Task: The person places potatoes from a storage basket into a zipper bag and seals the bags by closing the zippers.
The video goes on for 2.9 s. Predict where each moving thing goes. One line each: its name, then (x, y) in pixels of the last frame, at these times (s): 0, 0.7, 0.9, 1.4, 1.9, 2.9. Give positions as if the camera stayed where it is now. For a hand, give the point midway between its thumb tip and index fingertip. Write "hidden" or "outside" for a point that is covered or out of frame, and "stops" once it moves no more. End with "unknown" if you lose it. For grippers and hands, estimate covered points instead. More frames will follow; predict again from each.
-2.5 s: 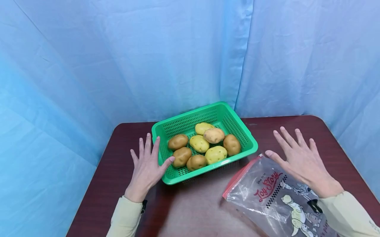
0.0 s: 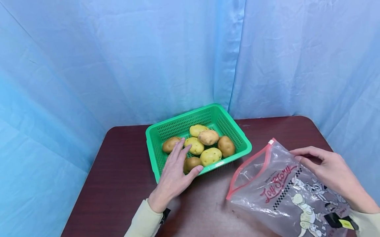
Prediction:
clear Toy Story zipper bag with pink rim: (285, 194) (282, 179) (278, 175) (274, 169) (268, 167) (273, 168)
left hand: (200, 154) (228, 153) (231, 155) (235, 158) (242, 159) (235, 153)
right hand: (294, 155) (297, 145) (294, 141) (287, 130) (273, 136) (282, 148)

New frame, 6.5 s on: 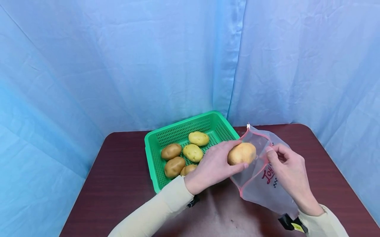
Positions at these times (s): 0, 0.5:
pale tan potato: (242, 154) (269, 193)

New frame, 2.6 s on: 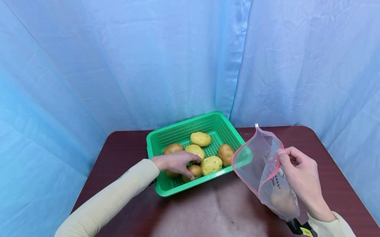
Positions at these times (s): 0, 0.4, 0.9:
brown potato: (193, 172) (193, 172) (197, 160)
left hand: (202, 169) (200, 171) (204, 157)

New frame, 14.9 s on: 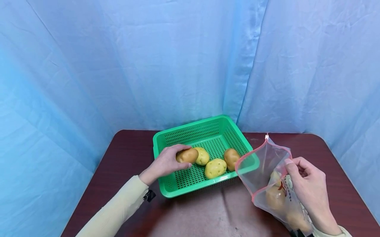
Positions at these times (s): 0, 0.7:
brown potato: (187, 156) (199, 156)
left hand: (195, 155) (206, 155)

